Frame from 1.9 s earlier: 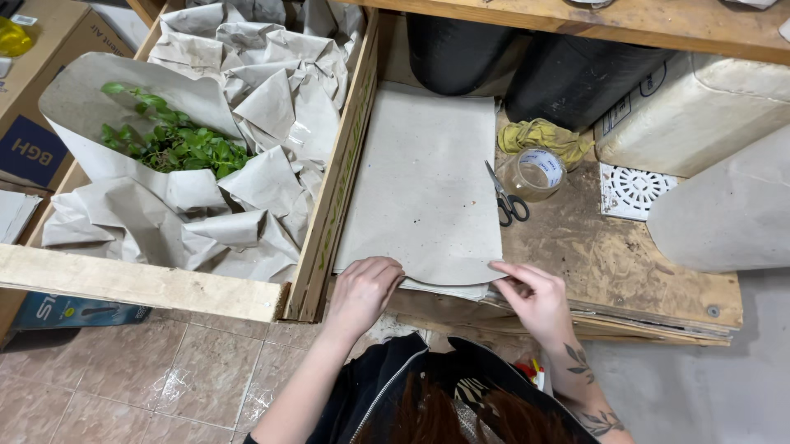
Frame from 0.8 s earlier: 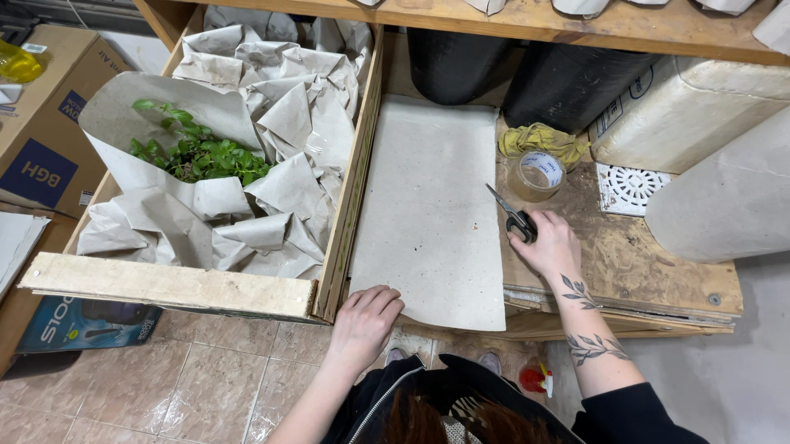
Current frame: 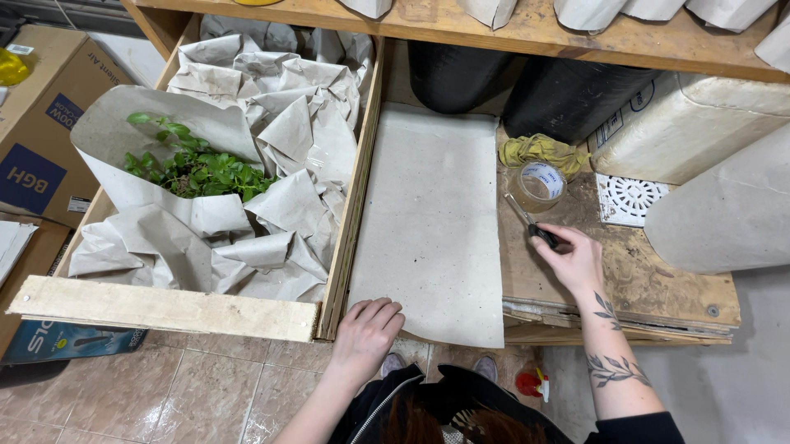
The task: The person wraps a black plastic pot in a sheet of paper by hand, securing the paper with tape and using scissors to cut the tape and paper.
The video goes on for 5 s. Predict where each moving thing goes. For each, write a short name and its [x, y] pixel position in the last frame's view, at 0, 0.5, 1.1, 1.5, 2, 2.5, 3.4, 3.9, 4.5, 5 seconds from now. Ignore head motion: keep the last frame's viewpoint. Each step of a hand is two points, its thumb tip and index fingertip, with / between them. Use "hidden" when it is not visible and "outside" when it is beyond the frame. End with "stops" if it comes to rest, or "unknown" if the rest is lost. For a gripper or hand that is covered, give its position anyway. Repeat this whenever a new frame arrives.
black-handled scissors: [531, 226] [518, 199] [409, 193] stops
roll of brown packing tape: [538, 186] [538, 186] [538, 186] [538, 186] [538, 186] [538, 186] [538, 186] [549, 167] [411, 134] [431, 119]
sheet of gray paper: [430, 228] [447, 288] [417, 387] [412, 402] [344, 284] [528, 254] [549, 265] [557, 266] stops
left hand: [388, 321]/[398, 320] [404, 385]/[407, 374] outside outside/[352, 433] [289, 251]/[290, 236] [455, 206]/[443, 214] [475, 203]/[480, 186] [507, 173]/[532, 169] [388, 163]/[393, 158] [504, 161]/[496, 131]
right hand: [533, 241]/[539, 225] [520, 213]/[525, 196] [410, 212]/[418, 191] [432, 290]/[414, 270] [501, 291]/[492, 261] [645, 268]/[647, 252] [647, 276]/[671, 260] [667, 316]/[667, 304] [646, 308]/[646, 300] [649, 309]/[648, 304]

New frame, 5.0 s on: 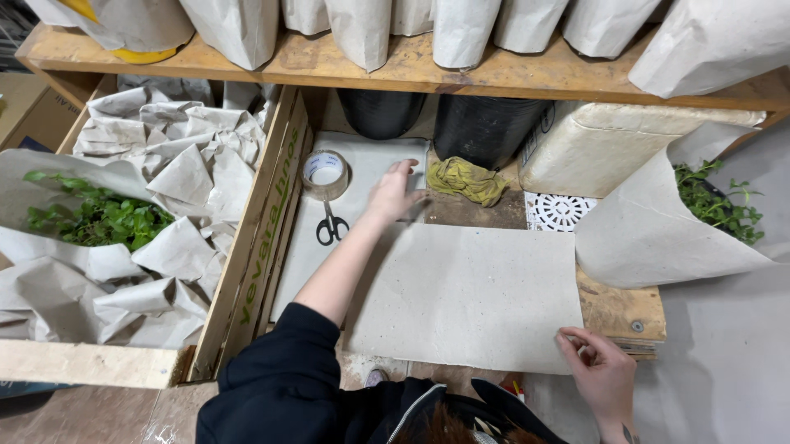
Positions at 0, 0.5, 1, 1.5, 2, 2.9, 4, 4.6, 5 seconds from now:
crumpled yellow cloth: [467, 180] [436, 156] [326, 105] [328, 124] stops
black plastic pot: [485, 128] [485, 128] [485, 128] [485, 128] [488, 139] [487, 144] [505, 153] stops
left hand: [425, 194]/[418, 164] [413, 160]/[411, 151] [325, 120]/[303, 90] [385, 140]/[368, 140] [443, 84]/[438, 94] [456, 98]/[452, 114] [439, 198]/[429, 174] [378, 254]/[360, 226] [381, 260]/[378, 251]
right hand: [560, 340]/[560, 335] [575, 355]/[574, 351] [550, 344]/[548, 338] [553, 335]/[555, 313] [472, 161]/[539, 124] [473, 178]/[530, 132] [497, 207]/[549, 169] [566, 292]/[591, 257] [558, 293]/[589, 259]

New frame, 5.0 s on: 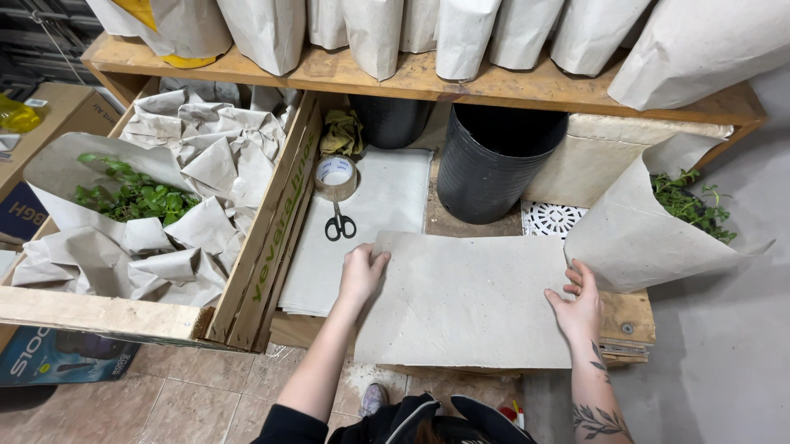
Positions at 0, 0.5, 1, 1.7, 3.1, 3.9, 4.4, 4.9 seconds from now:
black plastic pot: [496, 160] [496, 160] [497, 164] [517, 228] [567, 241] stops
sheet of gray paper: [467, 300] [354, 306] [269, 331] [280, 327] [275, 194] [359, 162] [456, 233] [474, 245]
left hand: [382, 257]/[380, 249] [260, 295]/[259, 278] [143, 347]/[152, 357] [157, 307]/[159, 326] [198, 169]/[199, 148] [236, 213]/[241, 180] [400, 263]/[398, 245] [463, 304]/[455, 266]
right hand: [547, 292]/[576, 262] [503, 175]/[522, 142] [503, 165]/[516, 163] [544, 259]/[555, 265] [411, 246]/[411, 160] [490, 112]/[475, 113] [567, 144]/[560, 135] [610, 171]/[592, 157]

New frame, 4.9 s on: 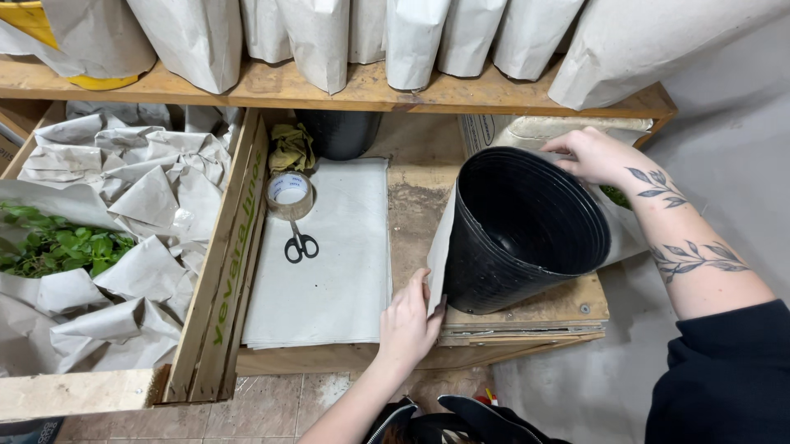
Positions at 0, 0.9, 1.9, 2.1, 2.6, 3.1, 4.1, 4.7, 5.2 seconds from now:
black plastic pot: [525, 231] [525, 231] [531, 233] [528, 234] [530, 206] [526, 196] [503, 205] [338, 270] [338, 270]
sheet of gray paper: [441, 247] [465, 246] [469, 249] [470, 242] [474, 213] [460, 201] [461, 210] [425, 167] [425, 167]
left hand: [438, 308]/[426, 270] [461, 300]/[455, 299] [466, 306]/[461, 299] [480, 315]/[462, 269] [480, 276]/[465, 229] [472, 261]/[453, 217] [462, 286]/[459, 248] [378, 390]/[391, 378] [329, 413]/[343, 394]
right hand: [558, 164]/[540, 151] [590, 211]/[577, 181] [562, 297]/[555, 278] [533, 316]/[542, 285] [505, 284]/[554, 241] [501, 268]/[559, 231] [373, 311]/[367, 290] [326, 343]/[311, 313] [317, 338]/[310, 311]

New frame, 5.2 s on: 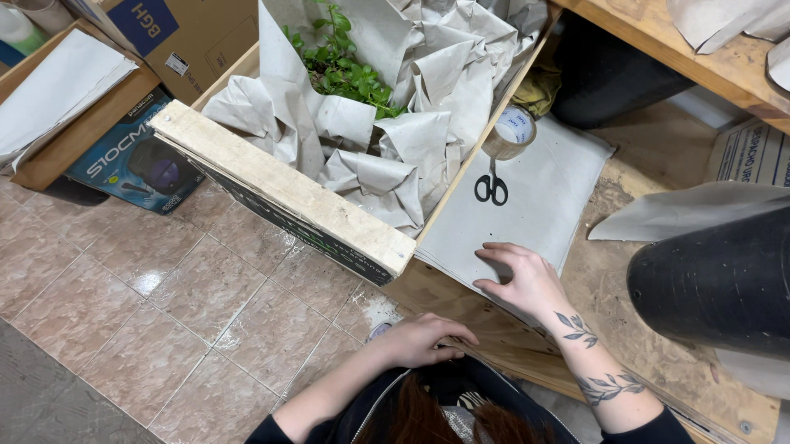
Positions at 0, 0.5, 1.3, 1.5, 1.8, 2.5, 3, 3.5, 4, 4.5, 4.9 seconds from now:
sheet of gray paper: [679, 210] [679, 210] [679, 210] [679, 210] [679, 210] [679, 210] [679, 210] [679, 210] [679, 210] [679, 210] outside
sheet of gray paper: [518, 210] [522, 206] [537, 187] [545, 181] [634, 132] [535, 287] [558, 357] [666, 342] [655, 269] [637, 292] [635, 346]
left hand: [461, 354]/[476, 345] [450, 355]/[465, 343] [479, 332]/[494, 300] [483, 286]/[489, 257] [495, 264]/[509, 243] [486, 284]/[504, 284] [515, 290]/[534, 312] [620, 189]/[627, 179] [662, 149]/[667, 143] [662, 194]/[675, 190] [660, 245]/[698, 250]
right hand: [476, 282]/[477, 253] [482, 268]/[476, 255] [591, 207]/[565, 212] [661, 182]/[624, 175] outside [659, 311]/[675, 286] [597, 340]/[585, 299] outside/[787, 433] [662, 389]/[659, 384] [682, 422]/[672, 414] outside

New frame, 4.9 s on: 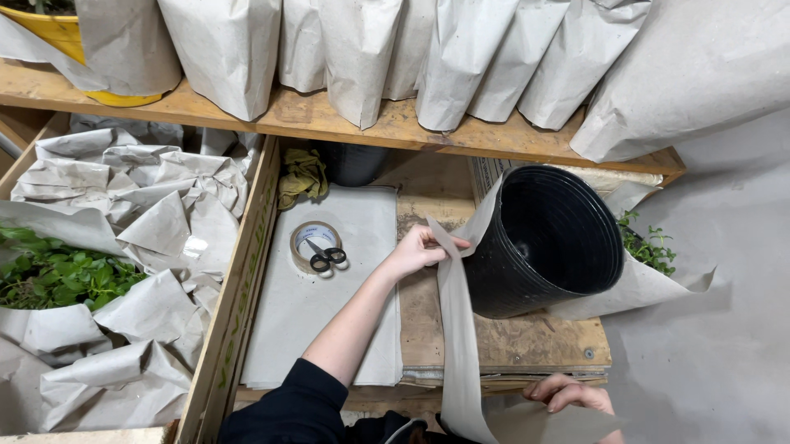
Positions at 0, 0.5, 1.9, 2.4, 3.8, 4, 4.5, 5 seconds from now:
sheet of gray paper: [479, 222] [480, 227] [497, 182] [493, 183] hidden hidden hidden hidden
sheet of gray paper: [462, 352] [473, 367] [511, 320] [516, 323] [510, 298] [509, 302] [516, 308] [502, 307]
left hand: [442, 256]/[465, 247] [442, 259]/[467, 250] [468, 221]/[469, 221] [472, 208]/[464, 190] [465, 212]/[479, 206] [465, 211]/[479, 205] [467, 210]/[484, 205] [472, 209]/[484, 204]
right hand: [595, 431]/[552, 412] [580, 432]/[573, 432] unknown

